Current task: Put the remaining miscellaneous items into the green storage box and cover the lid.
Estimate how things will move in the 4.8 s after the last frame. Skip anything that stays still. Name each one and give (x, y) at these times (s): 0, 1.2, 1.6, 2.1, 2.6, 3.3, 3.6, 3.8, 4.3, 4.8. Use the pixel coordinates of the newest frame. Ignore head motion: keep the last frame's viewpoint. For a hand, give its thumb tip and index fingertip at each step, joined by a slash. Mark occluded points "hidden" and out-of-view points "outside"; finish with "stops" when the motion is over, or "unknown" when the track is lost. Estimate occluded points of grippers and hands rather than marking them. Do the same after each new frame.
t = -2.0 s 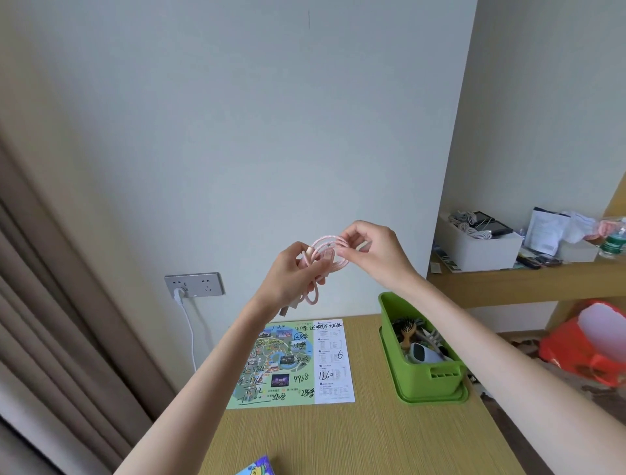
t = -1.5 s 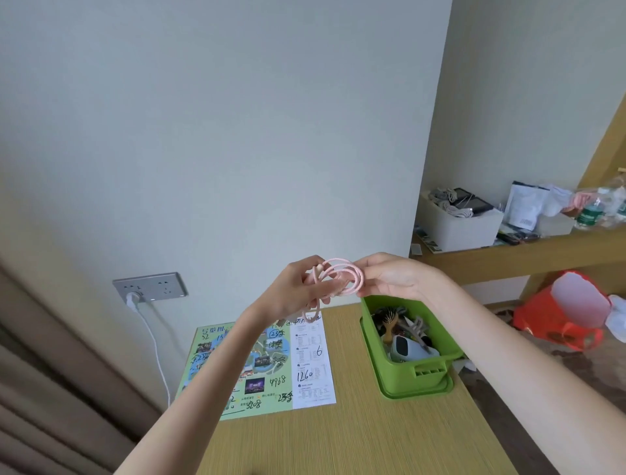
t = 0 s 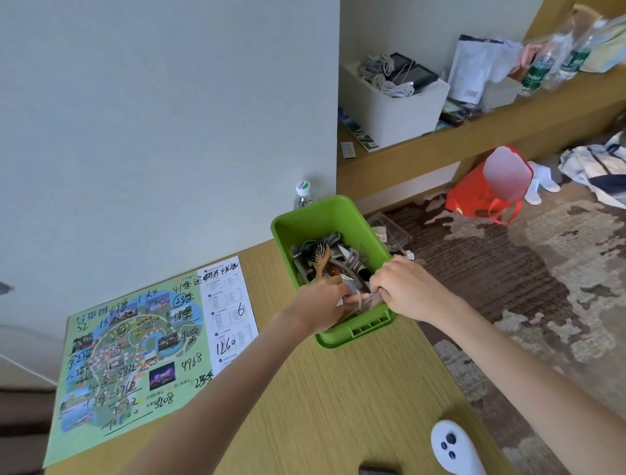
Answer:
pale pink pen: hidden outside outside outside (207, 410) (250, 214) (273, 197) (284, 196) (306, 220) (302, 241)
blue and white plastic packet: hidden outside outside outside outside (268, 250) (285, 231) (311, 227) (334, 261) (334, 261)
small dark gray case: (378, 471) outside outside outside (327, 371) (335, 222) hidden hidden hidden hidden
left hand: (350, 300)/(349, 291) outside outside outside (250, 386)/(223, 411) (255, 237)/(255, 251) (277, 220)/(263, 234) (299, 214)/(288, 224) (314, 246)/(307, 233) (288, 252)/(291, 243)
right hand: (379, 286)/(371, 293) outside outside outside (319, 366)/(331, 356) (342, 225)/(339, 208) (349, 231)/(335, 221) (366, 233)/(369, 210) (372, 249)/(372, 226) (363, 253)/(366, 226)

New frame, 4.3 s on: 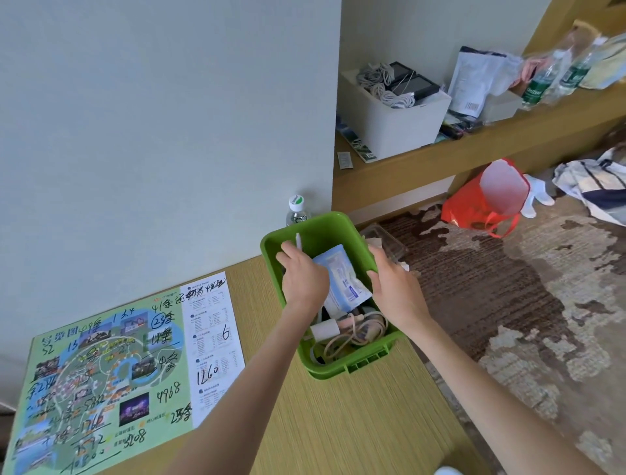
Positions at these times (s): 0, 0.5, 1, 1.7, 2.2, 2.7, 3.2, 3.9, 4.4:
green storage box: (333, 294) (333, 294) (333, 294) (333, 294) (333, 294) (329, 294) (303, 302) outside outside
blue cartoon tissue pack: hidden hidden outside (227, 408) (330, 269) outside stops
pale pink pen: (298, 243) (292, 272) (266, 296) stops
left hand: (307, 269)/(299, 254) (277, 279)/(281, 268) outside (219, 461)/(201, 407) (295, 305)/(275, 277) (291, 300)/(277, 290) (249, 317)/(239, 304) outside outside
right hand: (370, 273)/(371, 248) (360, 279)/(364, 249) outside (217, 432)/(221, 397) (348, 266)/(364, 267) (376, 277)/(382, 260) (365, 299)/(362, 282) (249, 465)/(238, 457) (298, 398)/(305, 386)

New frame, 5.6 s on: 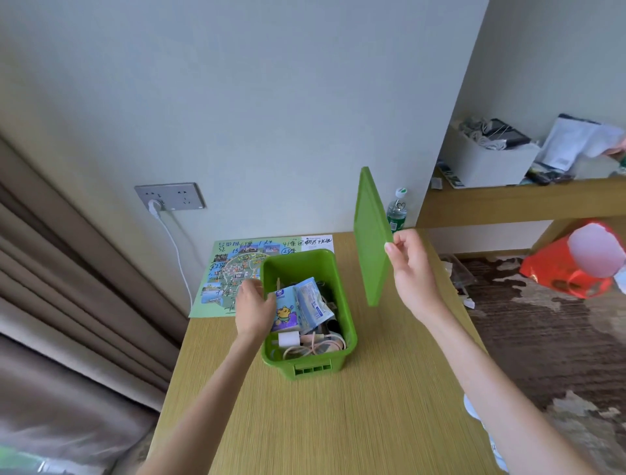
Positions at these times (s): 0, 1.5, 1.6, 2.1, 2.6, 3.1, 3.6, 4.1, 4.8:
green storage box: (307, 315) (305, 338) (304, 338) (304, 333) (310, 346) (309, 357) (295, 348) (298, 341) (297, 350)
green box lid: (372, 235) (303, 304) (303, 304) (303, 305) (309, 316) (311, 329) stops
left hand: (271, 294)/(262, 286) (265, 316)/(265, 310) (265, 316)/(265, 306) (267, 316)/(259, 305) (280, 333)/(268, 328) (278, 337)/(265, 336) (289, 285)/(289, 265) (293, 282)/(301, 264) (282, 273)/(285, 288)
right hand: (389, 243)/(389, 246) (349, 320)/(353, 315) (350, 321)/(354, 315) (348, 324)/(352, 314) (363, 330)/(364, 332) (369, 327)/(369, 323) (352, 342)/(385, 331) (349, 341)/(384, 332) (353, 365)/(352, 375)

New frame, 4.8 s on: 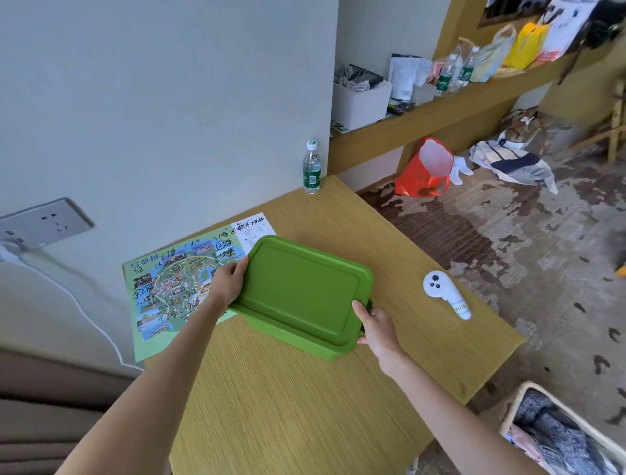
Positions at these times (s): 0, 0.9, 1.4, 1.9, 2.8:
green storage box: (298, 318) (203, 301) (198, 287) (169, 255) (156, 252)
green box lid: (302, 291) (196, 278) (191, 272) (161, 240) (148, 237)
left hand: (245, 255)/(252, 271) (115, 285)/(129, 295) (117, 295)/(125, 304) (86, 259)/(95, 269) (76, 258)/(88, 270)
right hand: (355, 302)/(355, 312) (255, 249)/(260, 260) (236, 236)/(241, 242) (211, 210)/(219, 224) (193, 207)/(201, 219)

